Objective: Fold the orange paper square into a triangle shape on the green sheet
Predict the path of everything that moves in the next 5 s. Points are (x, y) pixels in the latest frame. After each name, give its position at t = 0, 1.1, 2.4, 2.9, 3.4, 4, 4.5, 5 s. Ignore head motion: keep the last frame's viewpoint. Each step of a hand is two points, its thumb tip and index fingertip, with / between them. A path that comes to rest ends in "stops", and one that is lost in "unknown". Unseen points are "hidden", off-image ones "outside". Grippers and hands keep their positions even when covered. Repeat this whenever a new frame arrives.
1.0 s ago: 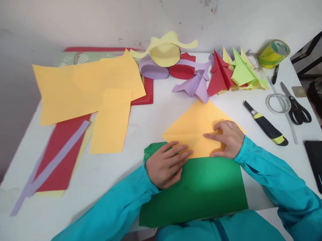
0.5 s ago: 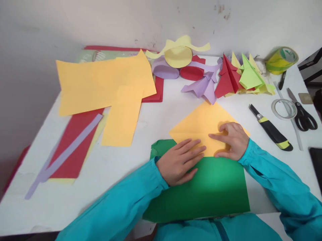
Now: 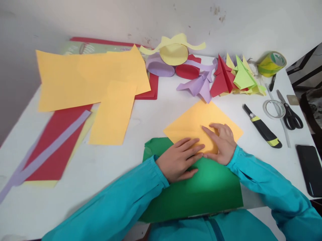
left hand: (197, 169)/(204, 155) (203, 155)/(204, 153) (203, 155)/(205, 153) (199, 152)/(203, 151) (199, 152)/(203, 151) (205, 155)/(207, 153) (194, 154)/(197, 153) (186, 153)/(190, 153)
right hand: (202, 154)/(203, 126) (207, 155)/(206, 152) (209, 153)/(208, 154) (219, 148)/(219, 150) (227, 148)/(226, 149) (210, 153)/(208, 152) (215, 151)/(214, 152) (215, 152)/(213, 153)

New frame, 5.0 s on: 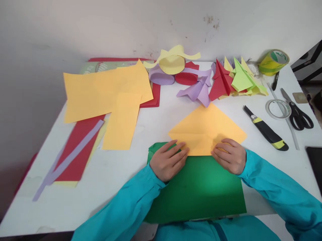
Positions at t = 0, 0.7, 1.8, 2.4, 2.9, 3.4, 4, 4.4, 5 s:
folded orange paper square: (207, 131) (204, 131) (199, 130) (203, 130) (210, 128) (203, 131) (197, 129) (197, 131) (196, 133)
left hand: (186, 157)/(190, 157) (201, 162)/(206, 160) (203, 160)/(206, 159) (201, 158)/(204, 158) (187, 151)/(191, 151) (200, 161)/(204, 159) (195, 156)/(200, 156) (197, 158)/(200, 158) (201, 163)/(206, 161)
right hand: (214, 155)/(212, 157) (212, 158)/(210, 159) (211, 159)/(209, 158) (213, 156)/(212, 156) (221, 153)/(218, 152) (211, 159)/(210, 158) (224, 150)/(221, 150) (226, 150)/(220, 146) (200, 154)/(197, 135)

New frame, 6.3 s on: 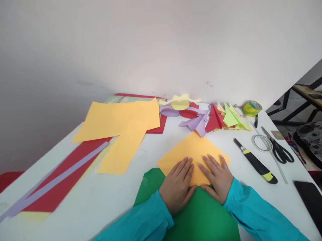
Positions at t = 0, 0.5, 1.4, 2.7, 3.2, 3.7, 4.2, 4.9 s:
left hand: (195, 185)/(195, 166) (195, 185)/(195, 167) (187, 177)/(192, 169) (200, 195)/(200, 179) (199, 197)/(200, 179) (202, 197)/(200, 179) (206, 202)/(201, 180) (206, 209)/(202, 180)
right hand: (201, 185)/(198, 165) (202, 182)/(202, 176) (205, 166)/(209, 173) (203, 165)/(210, 171) (203, 166)/(211, 171) (209, 166)/(213, 163) (214, 167)/(219, 160) (207, 180)/(204, 172)

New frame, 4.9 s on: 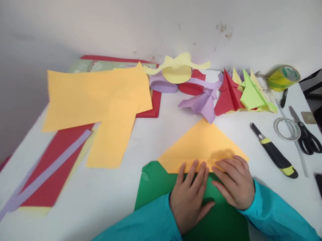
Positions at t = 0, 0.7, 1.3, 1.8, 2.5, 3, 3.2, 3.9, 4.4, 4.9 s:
right hand: (216, 178)/(213, 168) (213, 174)/(208, 167) (216, 175)/(215, 170) (216, 174)/(216, 169) (216, 174)/(216, 170) (213, 177)/(213, 167) (211, 178)/(211, 166) (207, 179)/(208, 165) (204, 193)/(207, 168) (209, 178)/(207, 169)

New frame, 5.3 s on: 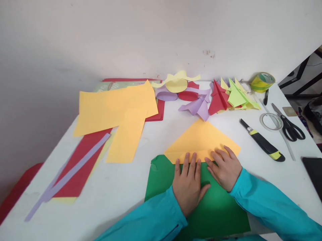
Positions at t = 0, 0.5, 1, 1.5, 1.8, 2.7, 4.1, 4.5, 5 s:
left hand: (209, 182)/(200, 160) (198, 177)/(182, 162) (195, 174)/(177, 160) (213, 193)/(205, 165) (213, 192)/(206, 165) unknown
right hand: (207, 166)/(206, 159) (208, 165)/(205, 159) (208, 165)/(205, 159) (206, 168)/(205, 159) (208, 167)/(207, 157) (232, 160)/(234, 170) (208, 167)/(208, 155) (212, 163)/(210, 155) (224, 157)/(226, 160)

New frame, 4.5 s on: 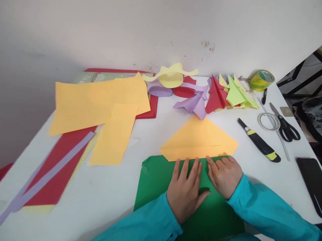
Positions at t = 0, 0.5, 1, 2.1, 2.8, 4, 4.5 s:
folded orange paper square: (199, 141) (199, 142) (199, 141) (199, 143) (196, 149) (209, 141) (214, 137)
left hand: (210, 190)/(203, 165) (205, 184)/(188, 164) (199, 179)/(179, 162) (195, 163)/(197, 159) (198, 171)/(203, 171) (185, 159)/(188, 164) (174, 153)/(175, 158)
right hand: (208, 164)/(206, 156) (221, 158)/(222, 161) (229, 156)/(232, 167) (207, 159)/(203, 157) (206, 170)/(202, 168) (217, 159)/(212, 159) (221, 153)/(217, 152)

